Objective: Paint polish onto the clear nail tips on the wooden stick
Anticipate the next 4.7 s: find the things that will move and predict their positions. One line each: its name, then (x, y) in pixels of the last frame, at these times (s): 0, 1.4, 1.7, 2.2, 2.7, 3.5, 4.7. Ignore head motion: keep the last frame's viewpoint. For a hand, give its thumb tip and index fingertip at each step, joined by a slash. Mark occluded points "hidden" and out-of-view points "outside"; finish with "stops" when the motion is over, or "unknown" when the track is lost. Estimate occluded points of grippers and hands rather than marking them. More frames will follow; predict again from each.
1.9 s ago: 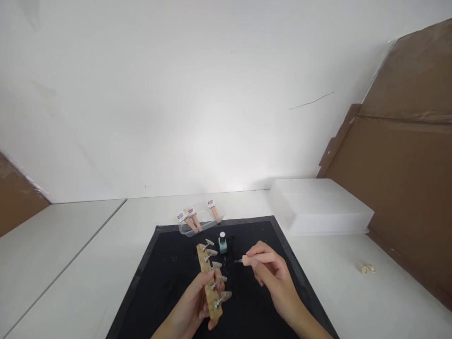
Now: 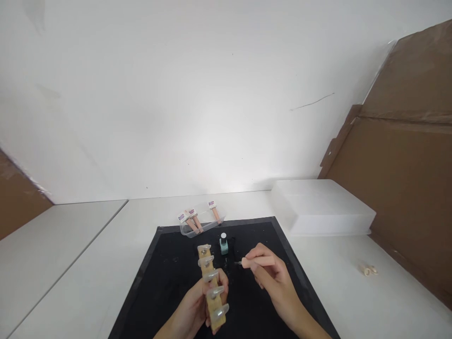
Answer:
nail polish brush with pink cap: (256, 262) (250, 283) (250, 283) (248, 284) (249, 284) (251, 281) (249, 288)
left hand: (219, 278)/(226, 294) (225, 275)/(229, 283) stops
right hand: (252, 261)/(247, 268) (246, 284)/(240, 290) (246, 286)/(240, 288) (244, 287)/(238, 289) (244, 289)/(238, 289) (247, 282)/(244, 294) (242, 287)/(238, 294)

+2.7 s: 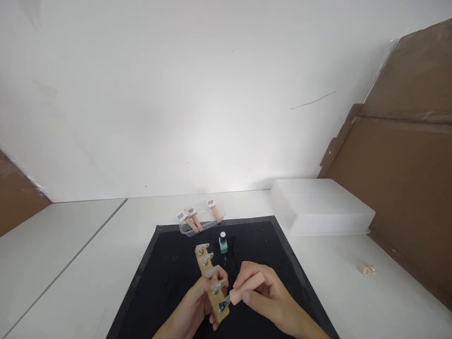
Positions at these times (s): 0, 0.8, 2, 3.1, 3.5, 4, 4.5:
left hand: (223, 276)/(227, 285) (221, 278)/(225, 287) (220, 275)/(226, 285) (221, 278)/(225, 287) (223, 278)/(224, 289) (224, 285)/(227, 293) (229, 287)/(228, 295)
right hand: (241, 293)/(235, 293) (244, 286)/(241, 298) (238, 291)/(235, 298) (242, 288)/(243, 295) (246, 291)/(243, 297) (246, 277)/(252, 293) (245, 277)/(253, 289)

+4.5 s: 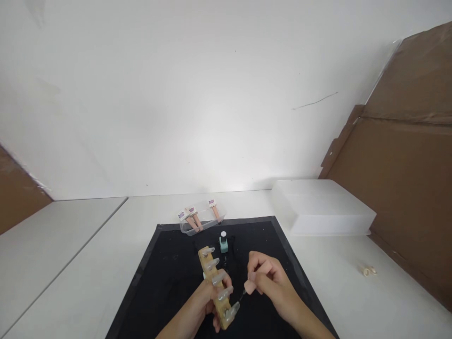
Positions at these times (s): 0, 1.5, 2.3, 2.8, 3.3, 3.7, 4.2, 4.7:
nail polish brush with pink cap: (255, 281) (254, 282) (248, 287) (249, 285) (248, 286) (248, 288) (250, 285) (247, 288)
left hand: (231, 284)/(230, 291) (225, 278)/(228, 289) (223, 274)/(228, 283) (225, 275)/(228, 286) (224, 275)/(230, 288) (227, 278)/(231, 288) (224, 276)/(229, 285) (224, 273)/(229, 283)
right hand: (247, 274)/(255, 286) (251, 277)/(250, 281) (246, 291)/(244, 287) (246, 287)/(243, 285) (247, 287)/(245, 287) (247, 288)/(245, 288) (246, 280)/(248, 286) (245, 289)/(245, 290)

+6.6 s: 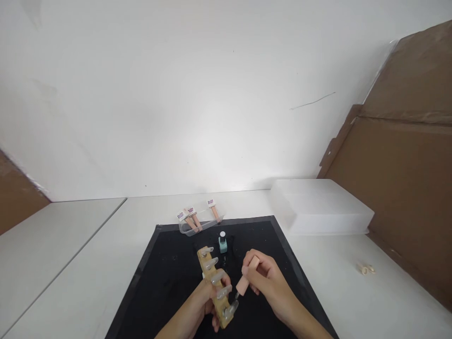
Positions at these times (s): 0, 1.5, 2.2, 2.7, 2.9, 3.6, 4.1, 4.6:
wooden stick with clear nail tips: (215, 286) (215, 287) (214, 289) (209, 274) stops
nail polish brush with pink cap: (246, 278) (250, 271) (253, 271) (245, 278) (242, 281) (251, 270) (247, 271) (245, 274)
left hand: (230, 284)/(231, 291) (230, 285)/(228, 293) (231, 287)/(229, 295) (215, 266)/(223, 274) stops
right hand: (240, 264)/(247, 274) (244, 256)/(251, 268) (246, 257)/(254, 267) (245, 283)/(240, 276) (240, 287)/(236, 282) (248, 265)/(247, 271) (243, 265)/(244, 271) (243, 269)/(241, 274)

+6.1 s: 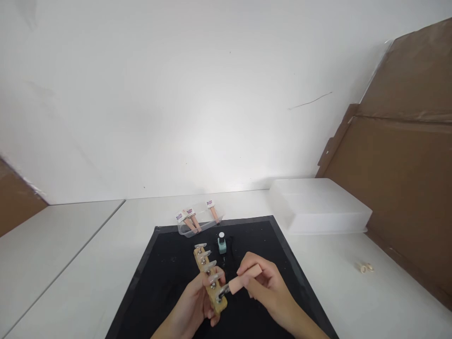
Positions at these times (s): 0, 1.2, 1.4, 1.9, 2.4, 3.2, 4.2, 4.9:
nail polish brush with pink cap: (244, 279) (253, 262) stops
left hand: (218, 272)/(223, 283) (221, 278)/(223, 273) (223, 279)/(224, 272) (225, 281)/(225, 273) (224, 283)/(225, 274) (228, 292)/(226, 275) (229, 289)/(227, 275) (227, 287)/(226, 275)
right hand: (241, 273)/(239, 278) (250, 252)/(252, 261) (249, 254)/(251, 261) (249, 254)/(251, 260) (249, 254)/(251, 260) (249, 254)/(251, 261) stops

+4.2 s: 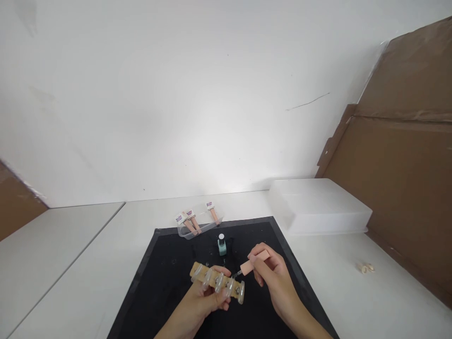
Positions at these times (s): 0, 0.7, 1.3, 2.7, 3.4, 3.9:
nail polish brush with pink cap: (254, 263) (254, 263) (253, 263) (249, 278) (253, 265) (256, 261)
left hand: (231, 288)/(229, 274) (229, 286)/(228, 274) (227, 281)/(228, 274) (235, 286)/(235, 274) (233, 288)/(233, 276) (226, 280)/(227, 272)
right hand: (249, 252)/(252, 260) (250, 254)/(252, 263) (249, 253)/(253, 262) (242, 268)/(248, 284) (247, 257)/(253, 272) (253, 251)/(253, 260)

